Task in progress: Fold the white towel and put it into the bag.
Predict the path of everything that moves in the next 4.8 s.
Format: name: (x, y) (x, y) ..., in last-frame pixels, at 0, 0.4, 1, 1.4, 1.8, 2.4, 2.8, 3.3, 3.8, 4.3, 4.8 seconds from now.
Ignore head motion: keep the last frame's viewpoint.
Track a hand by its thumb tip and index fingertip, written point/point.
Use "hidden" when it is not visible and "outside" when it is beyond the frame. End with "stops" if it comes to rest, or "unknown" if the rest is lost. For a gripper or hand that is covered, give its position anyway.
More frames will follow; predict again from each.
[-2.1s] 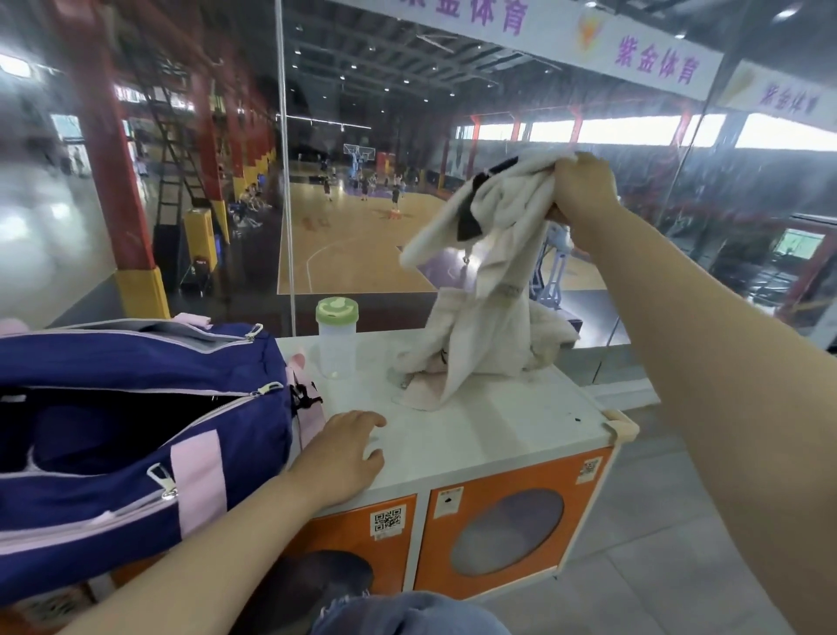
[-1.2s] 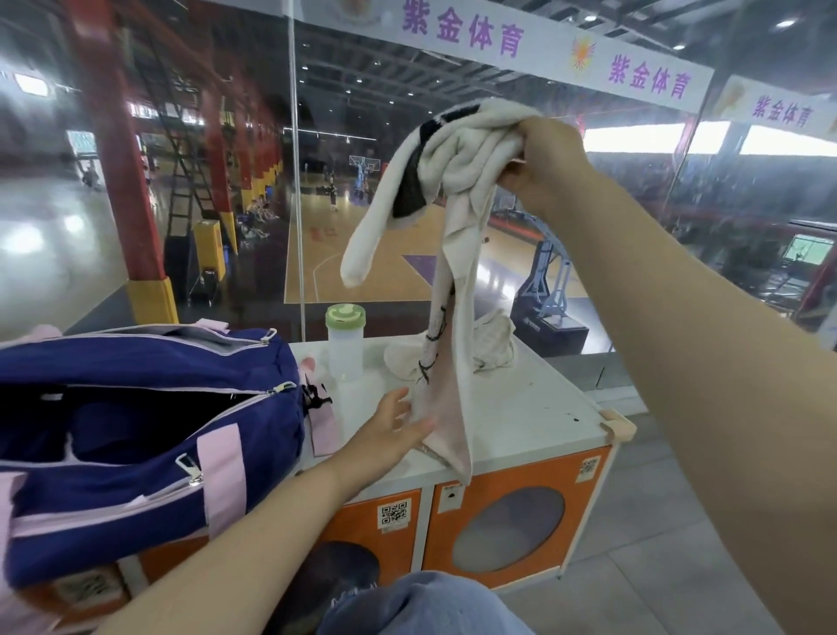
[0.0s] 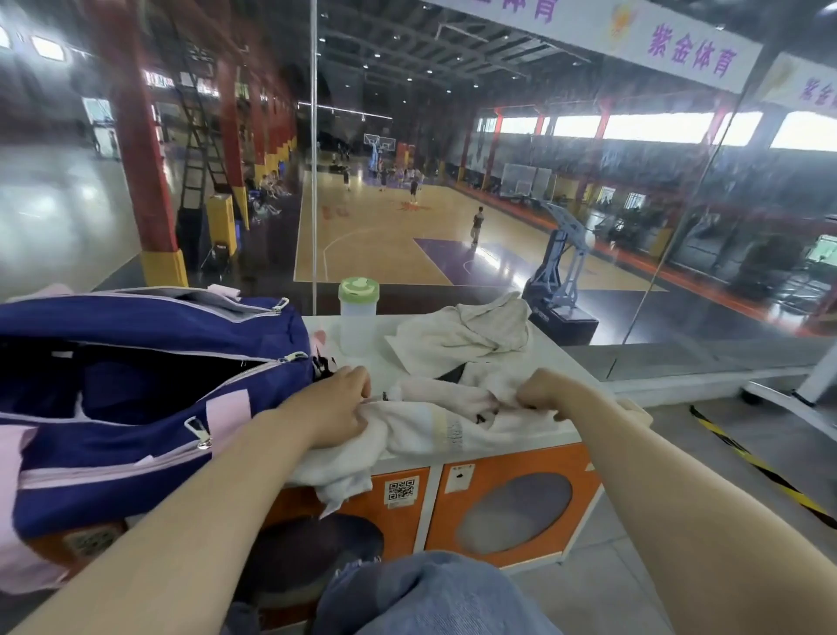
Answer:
white towel with black stripe: (425, 419) (401, 443) (411, 430) (432, 414) (411, 397) (392, 409) (387, 422) (356, 408) (376, 404) (371, 412) (371, 411)
left hand: (366, 413)/(368, 397) (321, 486)/(327, 432) (338, 414)/(337, 401) (327, 434)/(335, 430) (329, 382)/(348, 363) (387, 347)/(393, 348) (385, 358)/(394, 359) (304, 302)/(310, 302) (359, 343)/(359, 345) (360, 328)/(371, 316) (347, 327)/(344, 300)
right hand: (524, 400)/(536, 400) (427, 376)/(433, 370) (463, 371)/(464, 375) (482, 284)/(471, 296) (442, 289)/(436, 290) (382, 323)/(388, 311) (381, 318)/(374, 321) (384, 386)/(383, 380) (405, 313)/(409, 301) (394, 321)/(388, 315) (408, 338)/(395, 329)

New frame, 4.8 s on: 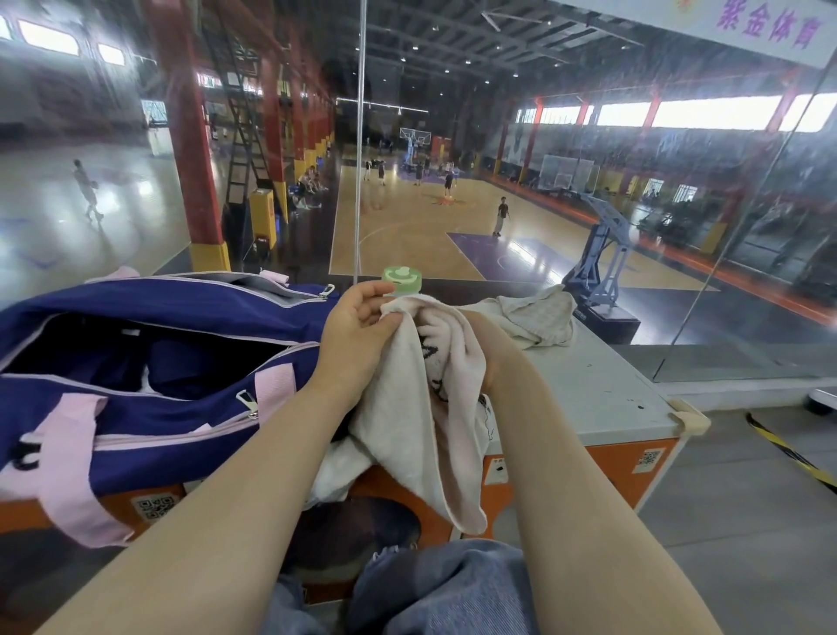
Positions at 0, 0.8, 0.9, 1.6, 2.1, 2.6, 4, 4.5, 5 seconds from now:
white towel with black stripe: (418, 399) (402, 406) (406, 401) (409, 358) (420, 257) (424, 326) (511, 244) (513, 450) (496, 411)
left hand: (397, 314)/(395, 287) (361, 326)/(393, 312) (358, 323)/(391, 315) (304, 254)/(338, 249) (255, 147)/(289, 135) (235, 119)/(262, 97) (367, 135)/(374, 116) (375, 438)/(388, 424) (400, 338)/(405, 334)
right hand: (457, 327)/(442, 319) (438, 425)/(453, 440) (458, 428)/(473, 436) (538, 361)/(577, 367) (585, 163)/(570, 166) (560, 197)/(605, 211) (677, 165)/(688, 171) (675, 455)/(669, 453) (619, 377)/(603, 375)

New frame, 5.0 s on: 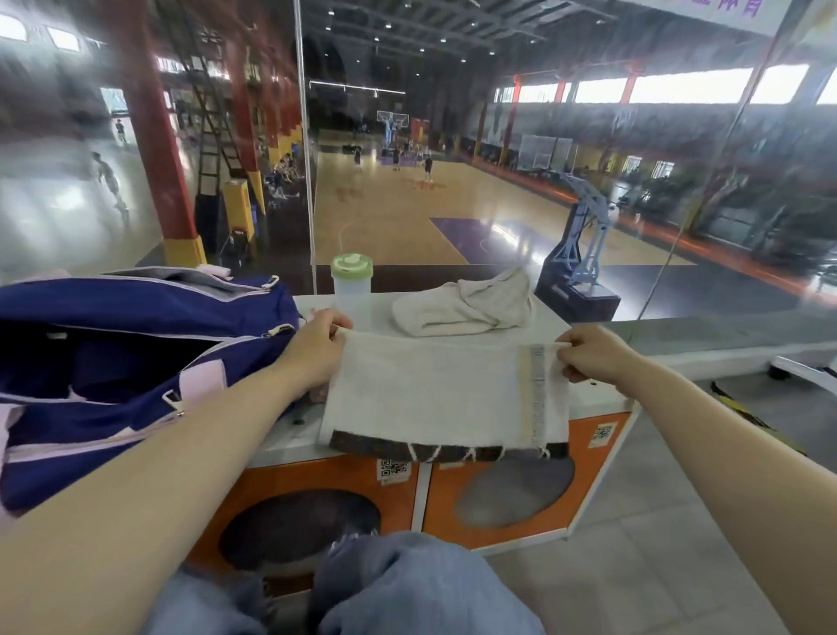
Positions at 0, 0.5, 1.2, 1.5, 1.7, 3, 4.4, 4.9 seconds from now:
white towel with black stripe: (447, 397) (445, 402) (453, 402) (456, 401) (455, 382) (388, 390) (306, 309) (45, 315)
left hand: (346, 328)/(352, 324) (337, 362)/(352, 346) (457, 412)/(456, 374) (454, 407)/(454, 368) (422, 344)/(413, 321) (359, 356)/(348, 369) (251, 302)/(274, 306) outside
right hand: (568, 356)/(553, 355) (536, 364)/(537, 354) (550, 374)/(571, 416) (538, 381)/(543, 386) (531, 326)/(538, 330) (416, 353)/(415, 336) (338, 247)/(333, 259) (118, 251)/(132, 250)

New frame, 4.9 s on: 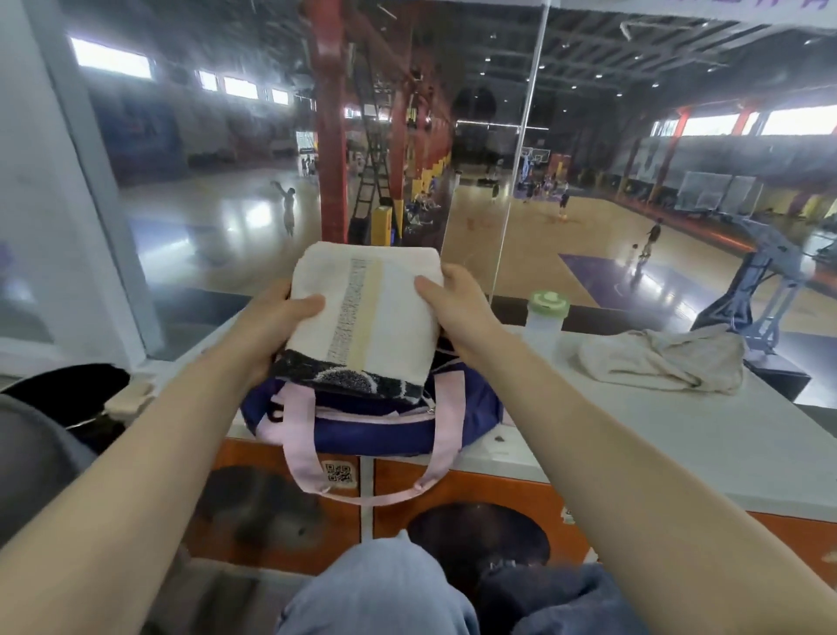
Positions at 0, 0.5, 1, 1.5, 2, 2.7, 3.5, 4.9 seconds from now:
white towel with black stripe: (362, 318) (330, 341) (338, 326) (344, 316) (348, 327) (337, 336) (361, 346) (355, 344)
navy duffel bag with pink straps: (373, 399) (373, 399) (373, 399) (365, 360) (369, 352) (365, 363) (373, 363) (380, 364)
left hand: (328, 300)/(331, 284) (299, 335)/(303, 317) (304, 319)/(309, 287) (309, 311)/(322, 257) (317, 272)/(309, 230) (331, 357)/(312, 312) (357, 367)/(346, 321) (279, 362)/(289, 357)
right hand: (415, 277)/(414, 275) (375, 311)/(369, 268) (311, 363)/(297, 330) (305, 352)/(294, 329) (303, 360)/(290, 328) (392, 343)/(393, 295) (424, 294)/(422, 280) (312, 373)/(319, 327)

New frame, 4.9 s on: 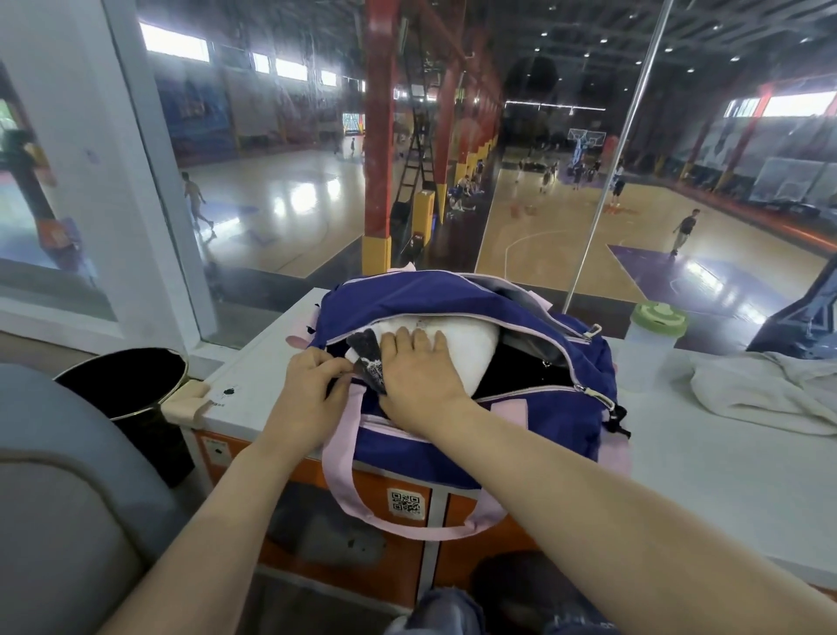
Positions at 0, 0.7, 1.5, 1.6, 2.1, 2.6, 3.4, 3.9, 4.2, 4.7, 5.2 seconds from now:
white towel with black stripe: (429, 354) (402, 337) (420, 349) (425, 350) (390, 339) stops
plain cream towel: (769, 390) (769, 390) (769, 390) (769, 390) (769, 390) (769, 390) (769, 398) (762, 458) (772, 471) (761, 453) (767, 456)
left hand: (347, 372)/(357, 367) (343, 361)/(354, 357) (418, 321)/(393, 308) (417, 325)/(391, 313) (472, 373)/(473, 346) (662, 417)/(674, 382) (681, 472)/(703, 451) (721, 493)/(698, 484) (772, 521)/(762, 462) (782, 536)/(764, 519) (758, 522)/(748, 507)
right hand: (382, 386)/(391, 333) (379, 369)/(342, 344) (424, 335)/(435, 316) (430, 345)/(444, 314) (533, 379)/(512, 366) (707, 418)/(701, 395) (714, 420)/(728, 414) (715, 467)/(733, 513) (700, 425)/(727, 459) (835, 426)/(831, 436) (835, 480)/outside

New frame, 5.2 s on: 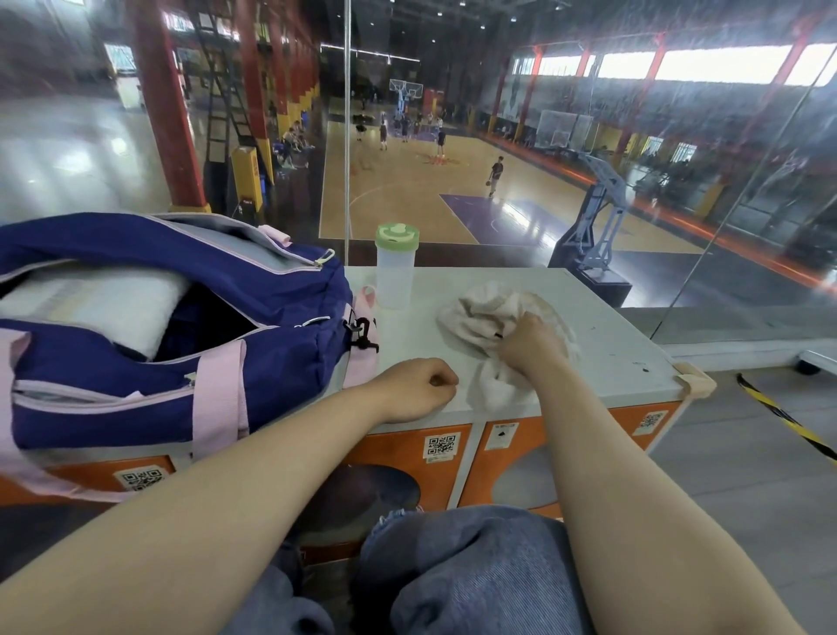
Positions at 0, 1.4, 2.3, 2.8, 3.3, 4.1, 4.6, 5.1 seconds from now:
plain cream towel: (504, 338) (422, 348) (421, 383) (410, 374) (406, 395) (401, 387) (401, 389) (410, 371)
left hand: (455, 386)/(457, 377) (395, 282)/(391, 294) (417, 334)/(424, 342) (417, 308)/(427, 315) (399, 294)/(403, 311) (389, 262)/(391, 253) (392, 267)/(396, 260) (409, 295)/(408, 273)
right hand: (510, 339)/(518, 332) (454, 272)/(450, 307) (428, 308)/(421, 312) (436, 260)/(424, 284) (413, 301)/(407, 298) (407, 262)/(415, 280) (418, 275)/(406, 285) (442, 242)/(439, 237)

